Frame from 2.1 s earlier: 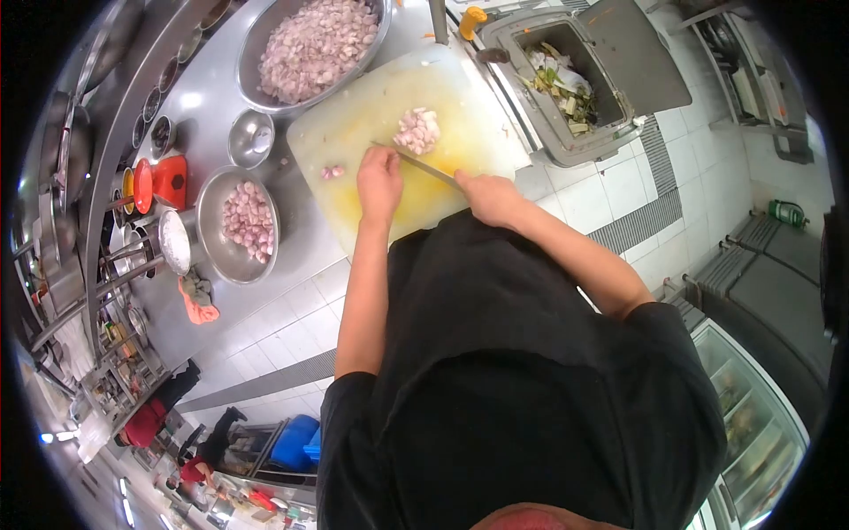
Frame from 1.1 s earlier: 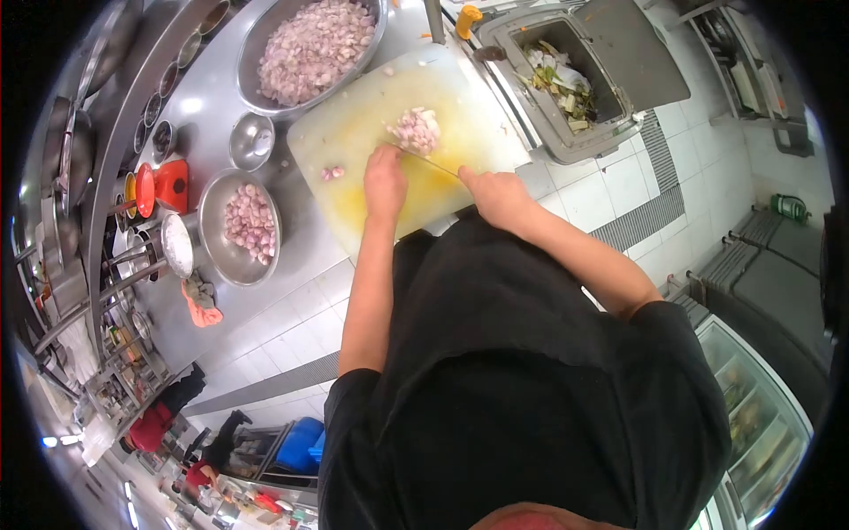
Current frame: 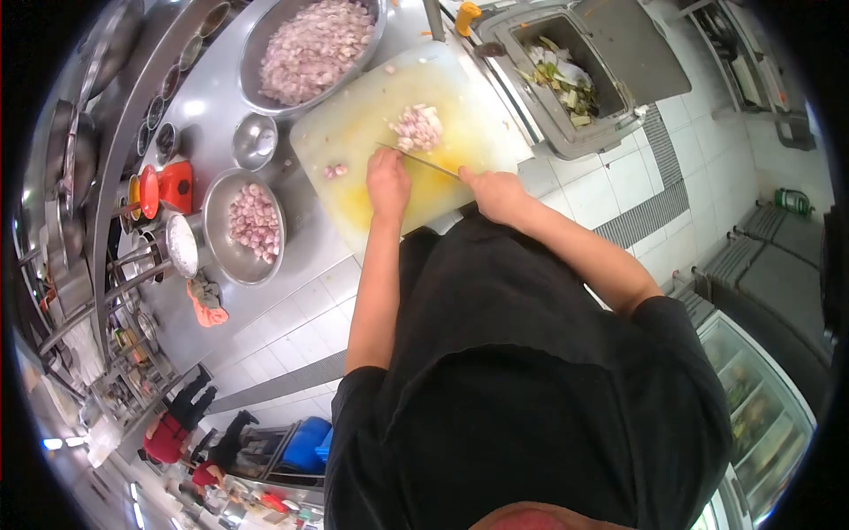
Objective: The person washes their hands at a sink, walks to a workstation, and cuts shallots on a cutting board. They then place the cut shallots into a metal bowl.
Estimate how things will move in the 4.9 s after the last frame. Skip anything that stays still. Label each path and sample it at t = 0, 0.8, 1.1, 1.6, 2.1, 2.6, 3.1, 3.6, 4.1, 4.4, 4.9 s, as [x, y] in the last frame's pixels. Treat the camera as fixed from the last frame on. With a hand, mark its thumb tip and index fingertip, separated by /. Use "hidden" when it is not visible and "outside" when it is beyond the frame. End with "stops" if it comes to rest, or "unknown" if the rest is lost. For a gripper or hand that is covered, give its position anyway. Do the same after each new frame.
kitchen knife: [430, 164] [425, 169] [423, 166] [437, 162] [444, 155] [442, 158] [440, 160] [436, 159] [433, 167] [425, 173] [427, 162]
peeled shallot: hidden [391, 167] [389, 162] [401, 152] [402, 151] [409, 147] [409, 148] [408, 150] hidden hidden hidden
peeled shallot: hidden [366, 146] [366, 146] [366, 146] [366, 146] [366, 146] [366, 146] [366, 146] [380, 162] [376, 165] [383, 161]
left hand: [397, 160]/[399, 155] [391, 164]/[391, 162] [390, 162]/[391, 160] [401, 153]/[400, 152] [402, 152]/[403, 148] [406, 152]/[410, 147] [405, 154]/[408, 150] [405, 155]/[406, 152] [385, 165]/[382, 162] stops

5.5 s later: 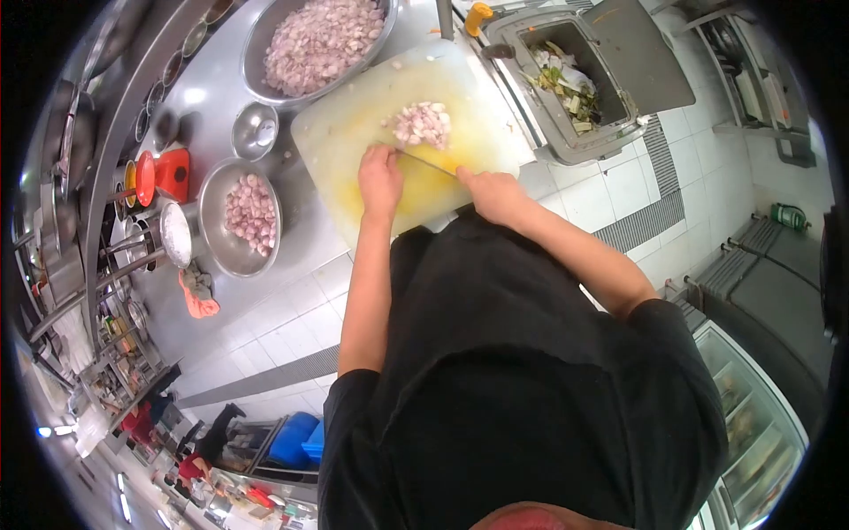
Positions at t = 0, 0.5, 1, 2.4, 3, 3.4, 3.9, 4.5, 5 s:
kitchen knife: [427, 163] [434, 161] [430, 161] [449, 169] [487, 154] [437, 183] [422, 157] [428, 141] [427, 143]
pile of chopped shallots: [423, 125] [423, 125] [423, 125] [415, 126] [319, 55] hidden hidden hidden hidden
handful of peeled shallots: hidden hidden hidden hidden hidden hidden [230, 204] [222, 231] [351, 168]
left hand: [392, 154]/[394, 151] [395, 153]/[399, 148] [395, 155]/[397, 152] [421, 110]/[416, 106] [332, 46]/[332, 37] [392, 131]/[384, 106] [248, 183]/[228, 186] [234, 214]/[228, 213] [384, 160]/[372, 144]
right hand: [480, 192]/[470, 179] [484, 190]/[477, 178] [478, 188]/[472, 176] [464, 186]/[473, 190] [514, 184]/[519, 190] [458, 194]/[466, 195] [461, 180]/[466, 174] [465, 166]/[471, 159] [469, 169]/[470, 161]

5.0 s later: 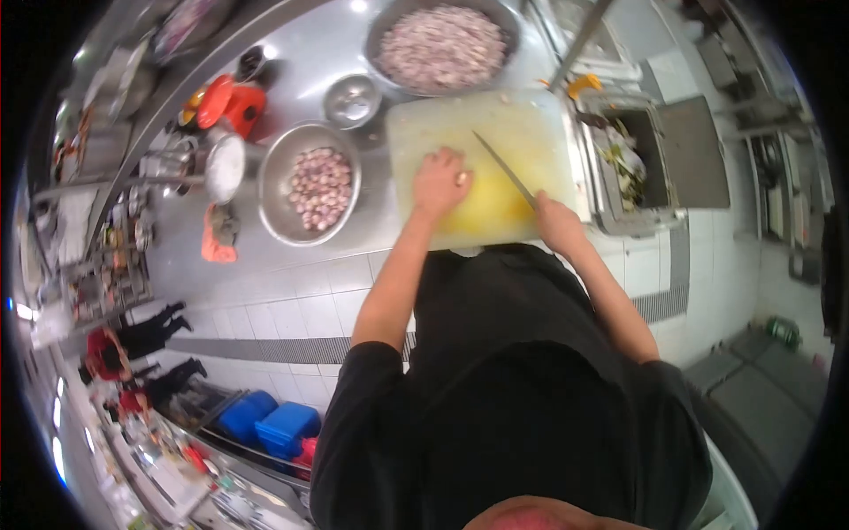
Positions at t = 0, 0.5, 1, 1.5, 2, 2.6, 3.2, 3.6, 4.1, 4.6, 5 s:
kitchen knife: [512, 176] [527, 192] [526, 194] [531, 199] [528, 202] [533, 196] [536, 195] [535, 195] [531, 196] [530, 198] [521, 201]
handful of peeled shallots: [448, 172] [467, 172] stops
peeled shallot: hidden hidden [488, 175] [502, 175] [502, 175] [513, 177] [512, 171] [510, 170] [509, 171] [506, 173] hidden
left hand: [470, 177]/[464, 158] [470, 185]/[465, 165] [487, 178]/[488, 175] [500, 179]/[503, 176] [500, 179]/[502, 176] [509, 179]/[511, 174] [506, 174]/[510, 171] [501, 174]/[509, 171] [503, 175]/[507, 174] [501, 175]/[504, 174] [461, 160]/[462, 157]
right hand: [541, 211]/[543, 205] [556, 232]/[554, 218] [560, 241]/[554, 223] [563, 247]/[558, 229] [560, 246]/[555, 228] [563, 244]/[558, 222] [566, 244]/[562, 226] [564, 242]/[562, 226] [560, 240]/[557, 226] [558, 244]/[555, 227] [554, 247]/[548, 229]

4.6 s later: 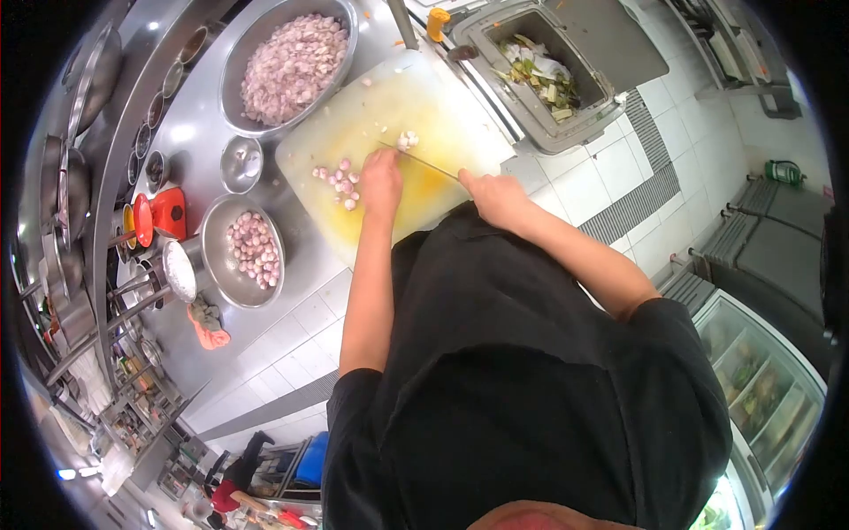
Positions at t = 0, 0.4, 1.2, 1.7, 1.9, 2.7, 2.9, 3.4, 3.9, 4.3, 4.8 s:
peeled shallot: hidden hidden hidden hidden hidden hidden hidden hidden [365, 189] [374, 180] [389, 164]
left hand: [394, 159]/[396, 157] [348, 167]/[347, 164] [387, 161]/[386, 159] [391, 157]/[392, 154] [390, 159]/[392, 156] [390, 154]/[392, 152] [390, 154]/[392, 152] [391, 156]/[392, 154] [317, 202]/[307, 186] [374, 181]/[373, 178] [389, 166]/[389, 161]

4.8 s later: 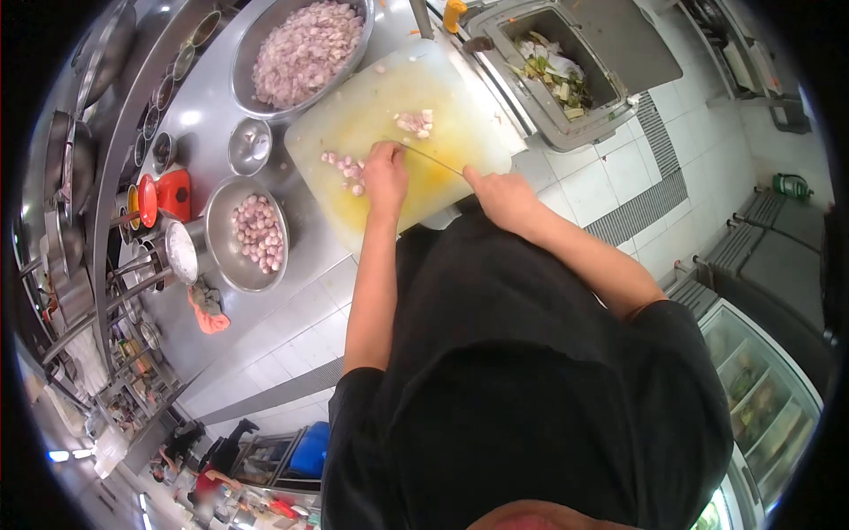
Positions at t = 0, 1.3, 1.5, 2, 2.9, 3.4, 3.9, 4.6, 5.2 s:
left hand: [400, 153]/[400, 148] [403, 147]/[405, 141] [401, 143]/[403, 137] [403, 142]/[402, 139] [373, 152]/[372, 148] [393, 155]/[393, 150] [398, 152]/[398, 147] stops

